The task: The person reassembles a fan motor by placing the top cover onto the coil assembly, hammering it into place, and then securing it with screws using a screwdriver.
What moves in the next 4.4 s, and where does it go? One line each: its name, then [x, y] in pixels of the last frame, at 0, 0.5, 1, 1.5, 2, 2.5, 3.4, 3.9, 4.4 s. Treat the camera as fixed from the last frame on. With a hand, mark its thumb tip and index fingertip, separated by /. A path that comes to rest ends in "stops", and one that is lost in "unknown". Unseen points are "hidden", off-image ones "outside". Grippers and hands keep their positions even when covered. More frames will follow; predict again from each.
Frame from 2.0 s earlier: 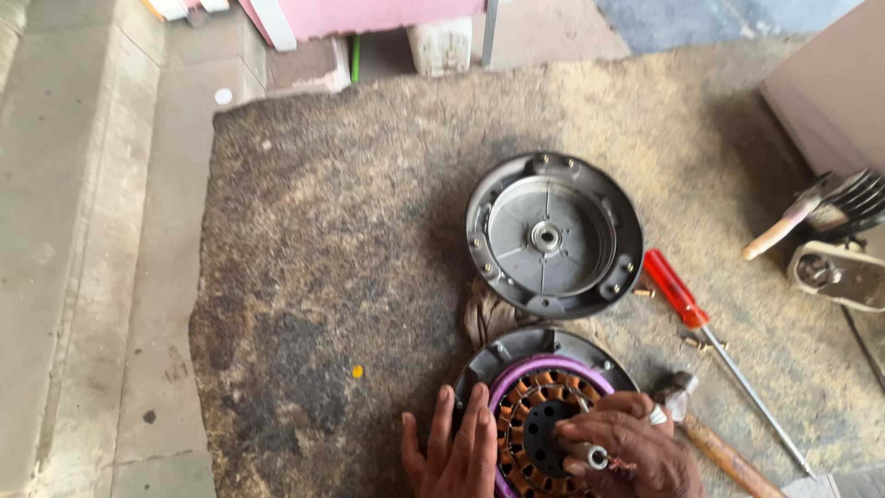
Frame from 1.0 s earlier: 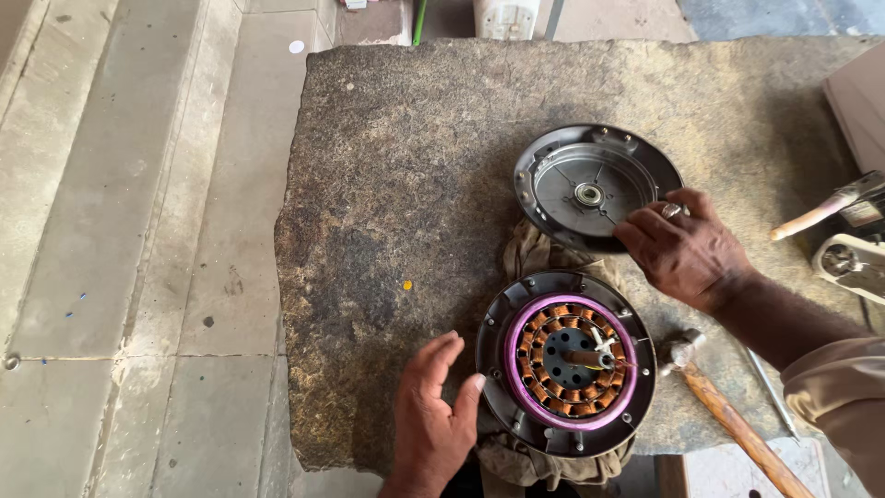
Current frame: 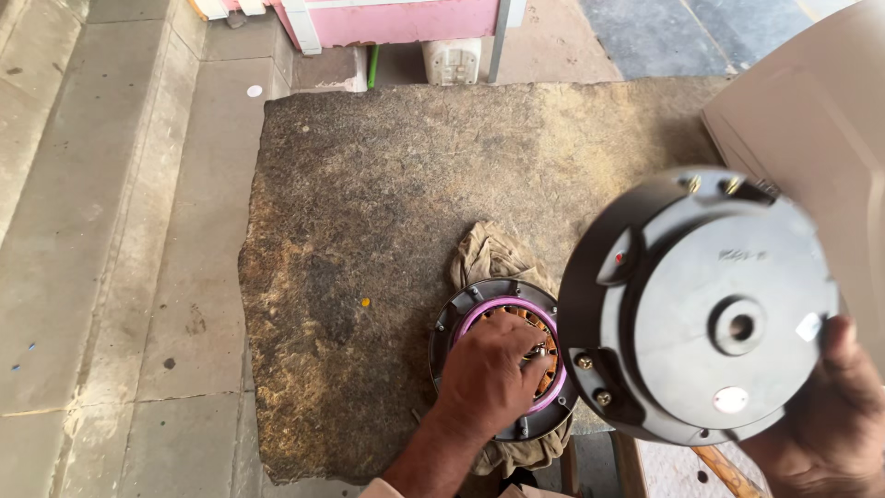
dark grey motor top cover: [702, 307] [683, 314] [541, 345] [526, 337] [534, 336] [520, 336] [523, 345] [515, 344] [514, 343]
left hand: [554, 361]/[544, 336] [529, 336]/[528, 335] [480, 332]/[489, 332] [441, 329]/[467, 327] [449, 326]/[476, 330] [442, 319]/[465, 320] [445, 322]/[451, 322] [472, 335]/[458, 322] [471, 333]/[450, 329]
right hand: [848, 328]/[764, 276] [801, 325]/[731, 297] [633, 333]/[582, 319] [614, 327]/[565, 316] [620, 332]/[571, 319] [606, 328]/[562, 317] [600, 323]/[582, 317] [587, 329]/[577, 328] [582, 328]/[583, 320]

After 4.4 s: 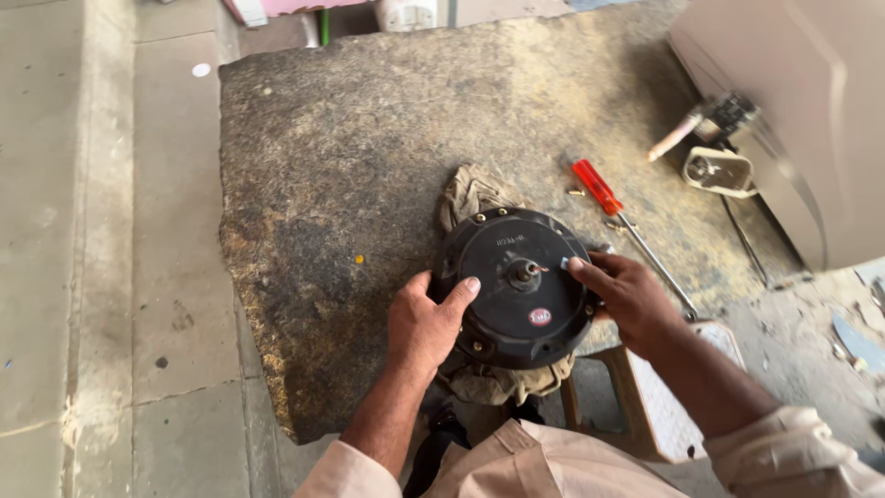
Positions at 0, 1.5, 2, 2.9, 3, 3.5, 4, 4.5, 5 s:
dark grey motor top cover: [517, 286] [527, 289] [522, 298] [505, 313] [492, 321] [465, 333] [526, 290] [530, 292] [527, 282]
left hand: [475, 282]/[452, 284] [479, 246]/[442, 237] [479, 255]/[435, 239] [451, 312]/[419, 305] [443, 330]/[431, 337] [413, 357]/[415, 359] [475, 296]/[464, 294] [474, 282]/[460, 285] [444, 286]/[439, 290]
right hand: [579, 262]/[577, 259] [583, 292]/[581, 307] [578, 299]/[578, 325] [544, 275]/[553, 279] [529, 286]/[542, 277] [485, 296]/[504, 271] [562, 244]/[563, 250] [574, 241]/[575, 255] [571, 238]/[571, 257]

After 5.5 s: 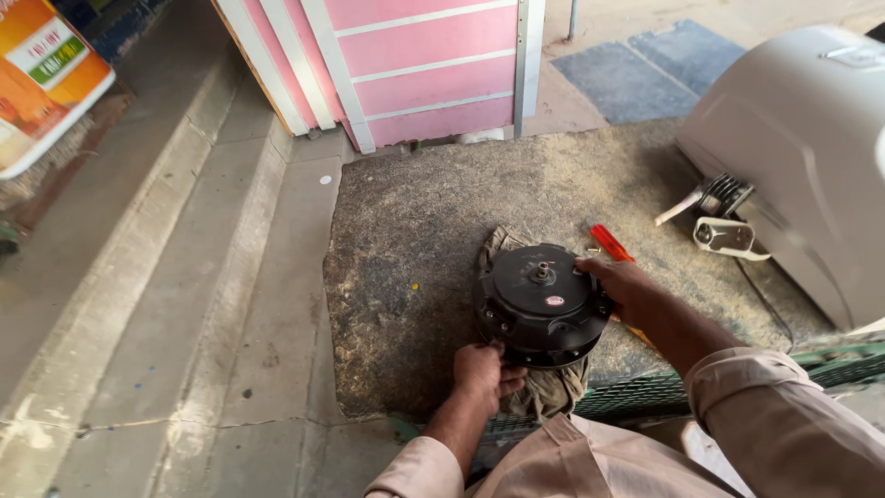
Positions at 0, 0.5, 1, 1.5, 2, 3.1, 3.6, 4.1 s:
dark grey motor top cover: [542, 295] [544, 296] [537, 308] [530, 312] [533, 306] [527, 295] [532, 307] [529, 305]
left hand: [497, 342]/[505, 346] [503, 338]/[510, 340] [515, 365]/[519, 363] [478, 307]/[456, 306] [514, 297]/[471, 273] [527, 292]/[479, 266] [522, 290]/[482, 265] [512, 297]/[478, 274]
right hand: [579, 261]/[584, 279] [591, 268]/[591, 287] [584, 290]/[586, 303] [580, 293]/[586, 310] [577, 299]/[596, 309] [551, 266]/[565, 264] [558, 293]/[561, 273] [550, 299]/[551, 284]

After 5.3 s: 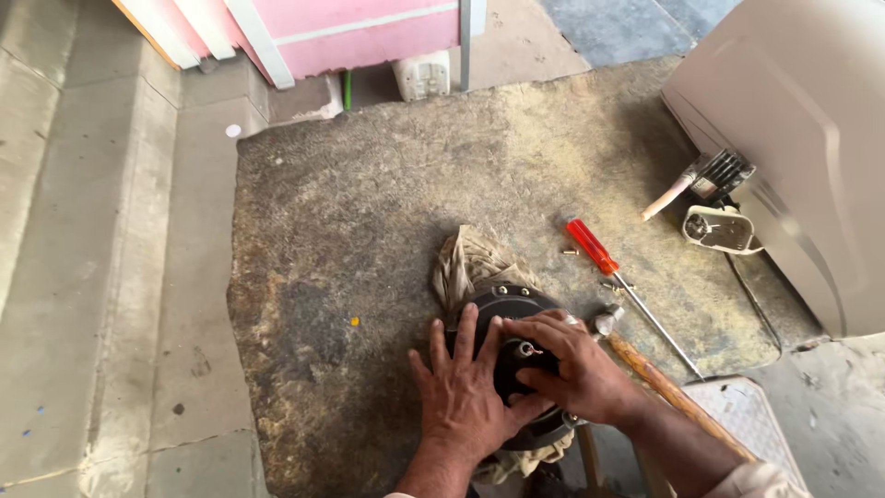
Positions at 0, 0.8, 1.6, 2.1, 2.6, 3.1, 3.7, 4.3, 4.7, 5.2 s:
dark grey motor top cover: [512, 362] [504, 365] [579, 414] [510, 374] [522, 365] stops
motor base with copper coil assembly: hidden [547, 331] [603, 358] hidden hidden hidden hidden hidden hidden hidden
wooden-handled hammer: [664, 387] [664, 387] [664, 387] [664, 387] [664, 387] [664, 387] [685, 398] [627, 378] [619, 369] [655, 340]
left hand: [554, 401]/[493, 318] [422, 323]/[430, 300] outside/[433, 345] [456, 330]/[415, 329] [487, 337]/[432, 314] [554, 407]/[507, 297] [564, 408]/[508, 295] [568, 405]/[509, 293] [571, 411]/[512, 297] [568, 413]/[510, 301]
right hand: [520, 377]/[506, 322] [562, 465]/[619, 388] [638, 358]/[646, 313] [588, 375]/[582, 345] [574, 357]/[572, 350] [529, 372]/[511, 330] [567, 356]/[587, 326] [606, 381]/[583, 335] [606, 371]/[582, 322] [607, 329]/[601, 296]

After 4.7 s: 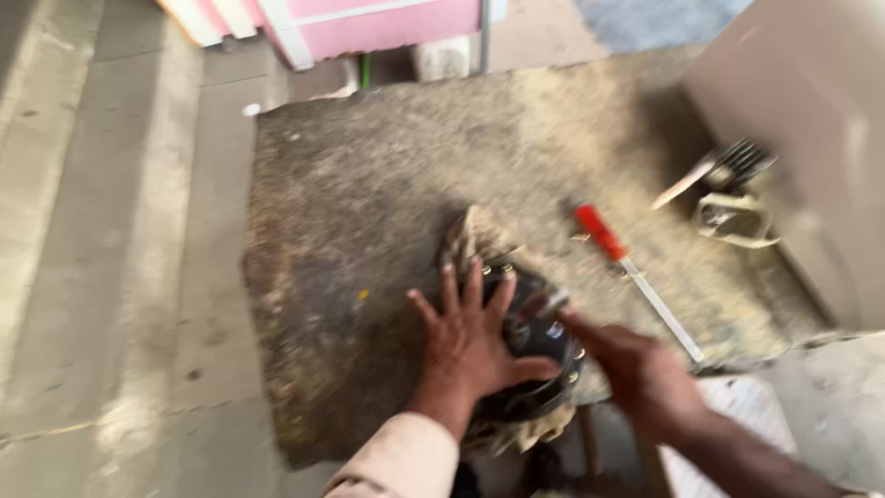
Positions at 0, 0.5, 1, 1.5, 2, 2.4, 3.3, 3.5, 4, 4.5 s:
dark grey motor top cover: [517, 342] [517, 342] [517, 342] [512, 343] [518, 334] [552, 353] [563, 395] [568, 425] [556, 473] [498, 448]
motor base with copper coil assembly: hidden hidden hidden hidden [536, 274] [565, 284] [519, 426] [540, 475] outside outside
wooden-handled hammer: [608, 346] [648, 322] [662, 344] stops
left hand: [556, 379]/[505, 274] [554, 382]/[504, 278] [540, 383]/[507, 275] [542, 381]/[499, 280] [450, 319]/[447, 294] [450, 349]/[431, 278] [511, 337]/[471, 328] [473, 358]/[460, 341] outside/[546, 449] outside/[455, 396]
right hand: [590, 341]/[567, 294] [597, 306]/[592, 276] [500, 349]/[528, 327] [541, 343]/[566, 338] [556, 374]/[598, 333] [594, 435]/[656, 360] [611, 352]/[572, 362] [602, 364]/[555, 377] [545, 367]/[513, 400] [531, 349]/[502, 389]

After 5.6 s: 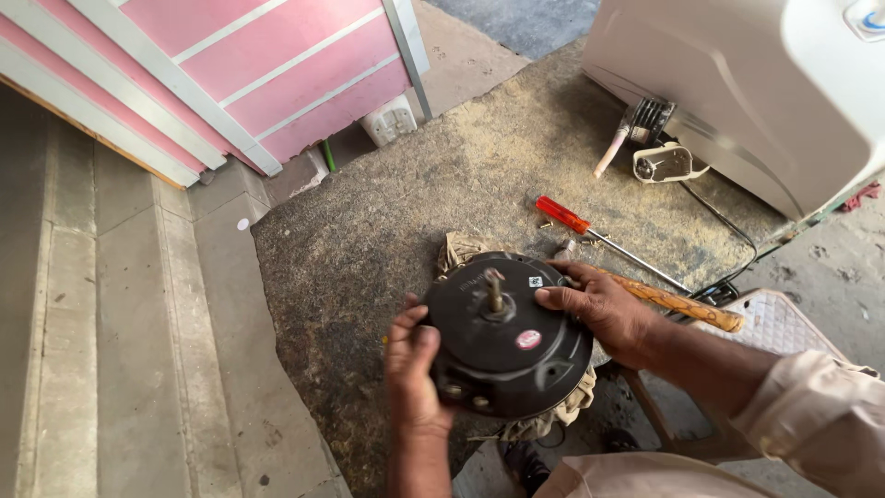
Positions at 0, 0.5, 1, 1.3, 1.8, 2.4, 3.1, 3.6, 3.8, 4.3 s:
wooden-handled hammer: [650, 295] [650, 295] [622, 282] [627, 291] [608, 321] [629, 274] [603, 266] stops
left hand: [431, 334]/[422, 315] [481, 351]/[431, 333] [543, 351]/[477, 284] [543, 349]/[478, 286] [553, 349]/[482, 289] [548, 350]/[478, 288] [550, 349]/[478, 283] [549, 340]/[478, 283] [542, 352]/[472, 297] [544, 351]/[475, 291]
right hand: [544, 291]/[540, 277] [524, 303]/[523, 269] [596, 281]/[602, 275] [617, 300]/[600, 262] [589, 337]/[553, 304] [600, 284]/[585, 255] [511, 330]/[526, 297] [587, 320]/[590, 314] [615, 254]/[618, 254] [585, 246]/[580, 245]

